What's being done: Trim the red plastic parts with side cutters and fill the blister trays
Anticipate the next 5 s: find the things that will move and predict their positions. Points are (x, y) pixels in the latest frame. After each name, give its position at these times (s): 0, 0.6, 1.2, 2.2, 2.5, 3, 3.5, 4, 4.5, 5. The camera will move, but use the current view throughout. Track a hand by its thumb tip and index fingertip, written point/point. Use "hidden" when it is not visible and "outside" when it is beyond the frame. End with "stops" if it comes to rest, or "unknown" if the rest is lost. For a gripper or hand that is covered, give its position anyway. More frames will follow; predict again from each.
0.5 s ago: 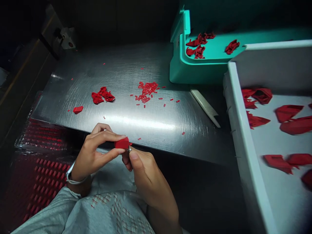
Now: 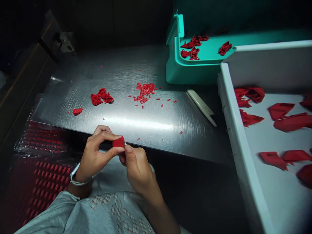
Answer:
metal side cutters: (125, 147) (132, 146) (131, 141) (131, 147) (129, 150) (131, 150) (130, 148) (135, 143) (130, 144) (126, 147)
red plastic part: (118, 142) (80, 117) stops
red plastic part: (108, 99) (108, 99) (112, 112) (127, 132) (124, 134) (127, 138) (127, 138) (71, 103) stops
red plastic part: (97, 101) (97, 101) (97, 101) (97, 101) (97, 101) (97, 101) (97, 101) (97, 101) (97, 101) (111, 134)
left hand: (120, 144)/(120, 138) (88, 113)/(89, 107) (115, 112)/(116, 109) (130, 136)/(121, 131) (128, 139)/(119, 133) (132, 145)/(124, 137) (130, 144)/(121, 137) (76, 106)/(73, 100) (96, 108)/(97, 100) (112, 134)/(114, 136)
right hand: (126, 142)/(123, 164) (134, 136)/(125, 156) (133, 132)/(122, 153) (135, 139)/(123, 161) (132, 141)/(123, 164) (134, 143)/(126, 166) (132, 141)/(128, 165) (137, 134)/(128, 156) (132, 134)/(125, 156) (126, 137)/(120, 158)

